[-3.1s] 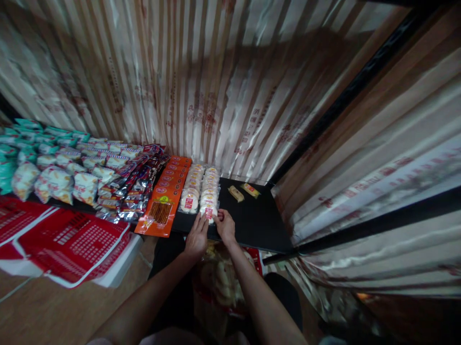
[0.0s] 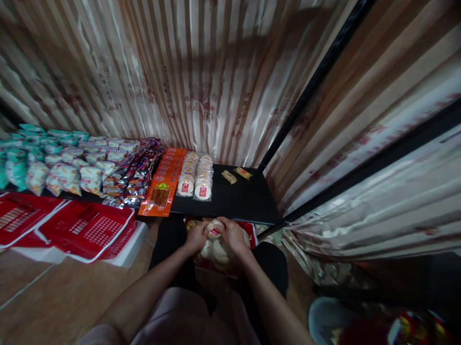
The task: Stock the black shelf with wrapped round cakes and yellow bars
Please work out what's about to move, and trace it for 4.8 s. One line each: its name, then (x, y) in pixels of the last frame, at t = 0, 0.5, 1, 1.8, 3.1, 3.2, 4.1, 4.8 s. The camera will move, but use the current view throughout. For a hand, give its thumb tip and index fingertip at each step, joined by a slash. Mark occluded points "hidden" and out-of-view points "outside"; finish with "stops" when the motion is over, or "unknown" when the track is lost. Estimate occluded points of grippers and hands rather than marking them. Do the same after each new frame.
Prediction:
wrapped round white cake with red label: (214, 229) (202, 215) (195, 208) (188, 197) (185, 193) stops
wrapped round white cake with red label: hidden hidden hidden hidden hidden hidden (213, 245) (205, 224)
left hand: (208, 229)/(212, 224) (195, 212)/(194, 209) (189, 209)/(188, 206) (180, 199)/(178, 188) (207, 231)/(213, 229) (213, 243)/(216, 234) (211, 239)/(213, 235) (199, 219)/(198, 216)
right hand: (218, 225)/(217, 220) (208, 213)/(209, 217) (195, 215)/(193, 217) (193, 200)/(192, 200) (215, 226)/(209, 222) (219, 237)/(214, 233) (214, 242)/(212, 238) (208, 217)/(207, 217)

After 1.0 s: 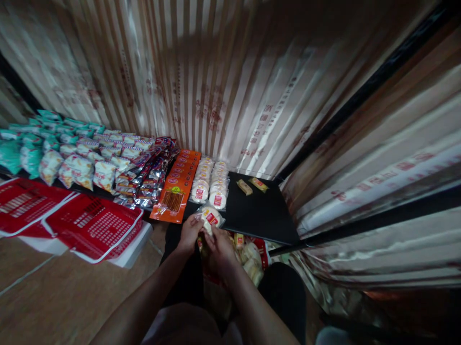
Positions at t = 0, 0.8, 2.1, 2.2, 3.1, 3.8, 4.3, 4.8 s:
wrapped round white cake with red label: (210, 218) (202, 205) (199, 200) stops
wrapped round white cake with red label: hidden hidden hidden hidden (224, 260) (219, 237) (217, 223) (221, 211)
left hand: (206, 220)/(203, 216) (195, 207)/(193, 194) (222, 245)/(227, 243) (225, 258)/(229, 248) (224, 254)/(226, 249) (215, 231)/(213, 228) (209, 218)/(208, 211) (211, 215)/(215, 206)
right hand: (210, 227)/(207, 228) (207, 209)/(206, 208) (230, 240)/(223, 235) (232, 253)/(227, 246) (227, 257)/(223, 252) (225, 231)/(223, 231) (223, 221)/(221, 221) (227, 209)/(226, 210)

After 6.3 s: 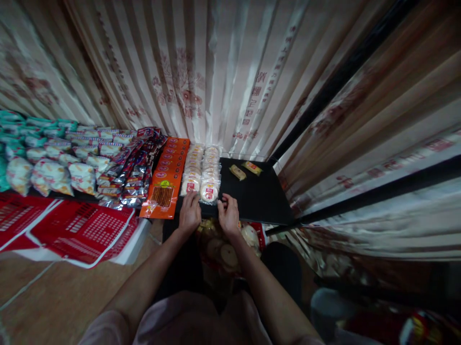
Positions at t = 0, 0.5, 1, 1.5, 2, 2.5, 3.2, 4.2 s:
wrapped round white cake with red label: hidden hidden (225, 252) (212, 228) (198, 206) (190, 194) (190, 191) (191, 190)
left hand: (199, 206)/(203, 198) (226, 267)/(229, 252) (220, 252)/(222, 240) (206, 228)/(203, 218) (194, 208)/(188, 196) (194, 206)/(193, 194) (195, 208)/(193, 192) (204, 226)/(208, 216)
right hand: (221, 202)/(223, 196) (231, 260)/(226, 256) unknown

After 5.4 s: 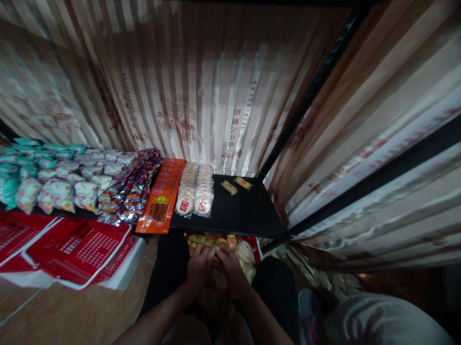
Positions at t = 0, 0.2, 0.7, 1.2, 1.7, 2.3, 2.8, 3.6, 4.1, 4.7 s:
wrapped round white cake with red label: (214, 254) (212, 246) (208, 234) (202, 245) (200, 234) (202, 213) stops
left hand: (211, 256)/(213, 253) (214, 255)/(216, 248) (201, 245)/(209, 240) (197, 239)/(201, 249) (186, 224)/(191, 219) (197, 226)/(202, 218) (197, 227)/(202, 220) (211, 277)/(209, 271) (208, 268)/(210, 269) (208, 250)/(212, 249)

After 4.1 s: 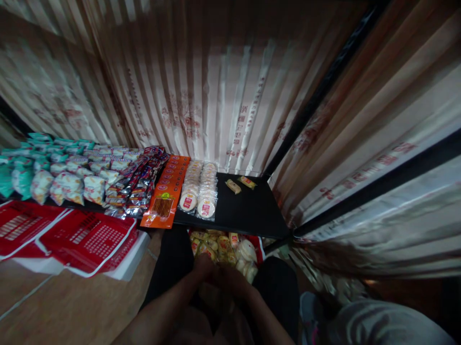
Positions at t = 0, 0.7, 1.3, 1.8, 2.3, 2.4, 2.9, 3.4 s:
wrapped round white cake with red label: hidden (217, 256) (210, 238) (192, 218) (186, 208) (186, 207) (188, 206) (188, 202)
left hand: (210, 265)/(212, 266) (211, 247)/(214, 247) (207, 240)/(205, 240) (190, 227)/(184, 211) (186, 214)/(180, 201) (187, 214)/(180, 201) (186, 214)/(183, 202) (187, 211)/(186, 200)
right hand: (216, 278)/(215, 271) (221, 255)/(217, 248) (214, 239)/(214, 237) (196, 223)/(195, 221) (191, 213)/(187, 206) (191, 213)/(189, 202) (205, 216)/(205, 205) (207, 211)/(208, 199)

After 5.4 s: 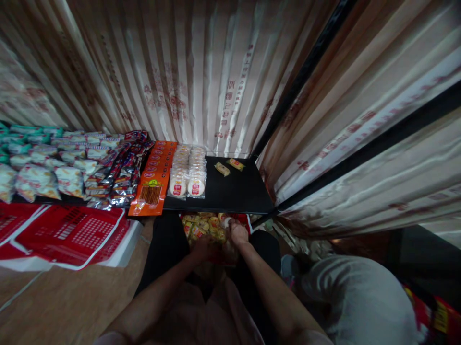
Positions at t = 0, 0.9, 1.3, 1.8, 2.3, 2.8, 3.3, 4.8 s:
wrapped round white cake with red label: (229, 223) (207, 225) (200, 218) (201, 205) (197, 193) (197, 191) (197, 191) (196, 187)
right hand: (230, 228)/(231, 223) (214, 220)/(212, 218) (208, 219)/(207, 216) (207, 209)/(206, 207) (204, 198)/(204, 197) (204, 196)/(203, 195) (202, 195)/(209, 186) (206, 166)/(204, 163)

